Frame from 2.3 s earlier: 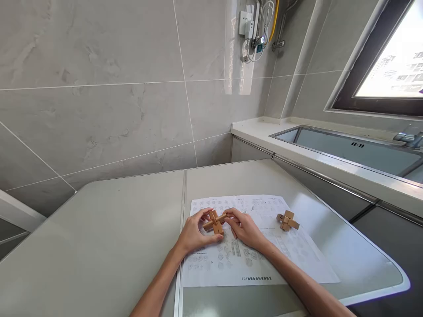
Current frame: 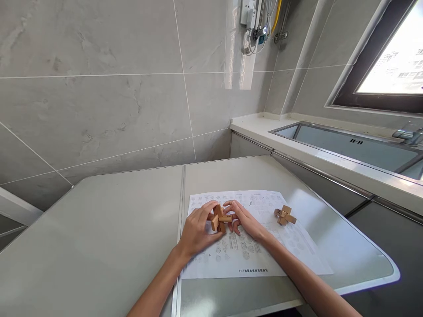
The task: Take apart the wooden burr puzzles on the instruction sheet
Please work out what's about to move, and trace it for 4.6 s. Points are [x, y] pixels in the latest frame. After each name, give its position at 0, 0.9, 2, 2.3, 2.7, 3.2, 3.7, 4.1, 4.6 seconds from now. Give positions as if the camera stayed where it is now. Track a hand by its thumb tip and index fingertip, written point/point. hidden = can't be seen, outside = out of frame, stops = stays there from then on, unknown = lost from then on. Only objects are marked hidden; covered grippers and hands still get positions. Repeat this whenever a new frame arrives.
flat wooden puzzle piece with side notch: [215, 223] [217, 222] [216, 215] [215, 214] [216, 214] [216, 213] [215, 213] [214, 216] [212, 219]
flat notched wooden puzzle bar: [223, 218] [223, 217] [216, 220] stops
left hand: [219, 227]/[220, 204] [218, 221]/[221, 203] [226, 232]/[219, 212] [224, 231]/[219, 210] [223, 231]/[218, 208] [219, 218]/[220, 213] [223, 232]/[218, 206] [226, 236]/[219, 205] [224, 233]/[216, 204]
right hand: [231, 203]/[224, 209] [225, 210]/[235, 222] [222, 217]/[221, 219] [225, 217]/[221, 217] [226, 216]/[221, 216] [226, 217]/[221, 217] [226, 215]/[221, 216] [224, 218]/[220, 219] [225, 214]/[223, 216]

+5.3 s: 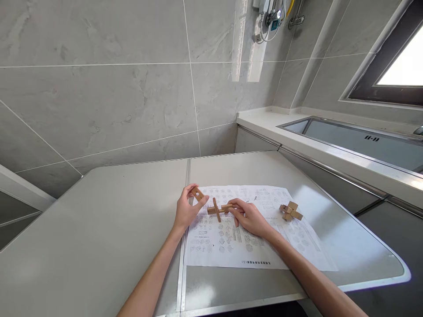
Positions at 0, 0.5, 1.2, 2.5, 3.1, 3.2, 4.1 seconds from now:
flat wooden puzzle piece with side notch: [217, 210] [217, 208] [221, 203] [207, 204] stops
left hand: [207, 196]/[198, 186] [206, 208]/[201, 191] [209, 195]/[219, 196] [208, 196]/[209, 190] [205, 195]/[206, 188] [205, 195]/[206, 188] [206, 200]/[209, 190]

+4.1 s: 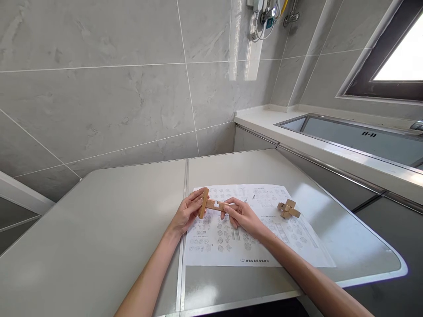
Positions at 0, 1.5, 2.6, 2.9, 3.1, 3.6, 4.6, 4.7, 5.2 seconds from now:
flat slotted wooden puzzle piece: [193, 199] [193, 199] [203, 209] [203, 210] [205, 210] [200, 208] [191, 205] stops
flat wooden puzzle piece with side notch: [204, 203] [200, 200] [208, 202] [209, 206] [208, 207] [205, 203] [195, 200] stops
flat notched wooden puzzle bar: [216, 205] [224, 201] [220, 206] [217, 207] [214, 207] [209, 200] [202, 196] stops
chunky notched wooden puzzle block: [288, 209] [288, 209] [288, 209] [288, 209] [288, 209] [288, 209] [288, 209] [287, 209] [234, 208]
chunky notched wooden puzzle block: [286, 209] [286, 209] [286, 209] [286, 209] [286, 209] [286, 209] [286, 209] [284, 209] [231, 211]
wooden puzzle key with narrow neck: [291, 211] [291, 211] [291, 211] [291, 211] [291, 211] [291, 211] [291, 211] [289, 211] [232, 209]
left hand: [204, 200]/[206, 190] [192, 200]/[191, 195] [216, 217]/[210, 191] [217, 218]/[211, 192] [219, 223]/[214, 194] [214, 205]/[211, 190] [225, 220]/[231, 214] [224, 220]/[230, 215] [234, 224]/[232, 206]
right hand: [225, 206]/[222, 209] [230, 201]/[232, 207] [224, 210]/[230, 214] [222, 216]/[223, 211] [222, 218]/[219, 211] [223, 218]/[217, 212] [295, 216]/[298, 224] [292, 212]/[296, 222] [241, 210]/[242, 222]

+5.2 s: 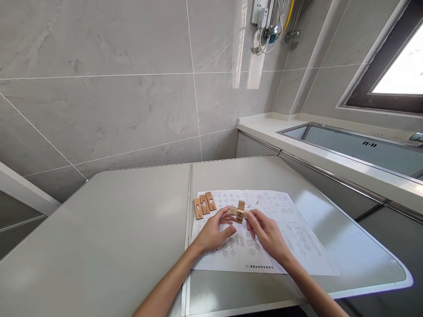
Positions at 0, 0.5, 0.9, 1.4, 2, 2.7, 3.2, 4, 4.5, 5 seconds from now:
chunky notched wooden puzzle block: [241, 211] [225, 218] [228, 222] [226, 218] [227, 219] [227, 223] stops
chunky notched wooden puzzle block: [239, 214] [223, 215] [225, 220] [223, 216] [221, 217] [221, 214] [223, 211] [224, 210] [216, 211] [219, 219]
wooden puzzle key with narrow neck: [239, 212] [227, 218] [230, 217] [228, 212] [227, 212] [231, 210] [231, 208] [232, 211] [233, 206] [235, 214]
left hand: [240, 228]/[237, 210] [234, 231]/[234, 212] [238, 236]/[235, 215] [237, 228]/[229, 211] [237, 228]/[229, 212] [238, 237]/[232, 216] [227, 215]/[227, 214] [226, 213]/[226, 214] [219, 213]/[211, 223] [221, 223]/[213, 231]
right hand: [247, 214]/[247, 226] [233, 224]/[232, 236] [231, 227]/[232, 229] [231, 218]/[228, 217] [234, 217]/[230, 216] [235, 213]/[232, 210] [236, 211]/[233, 210] [237, 214]/[232, 217] [238, 209]/[240, 211] [241, 220]/[247, 221]

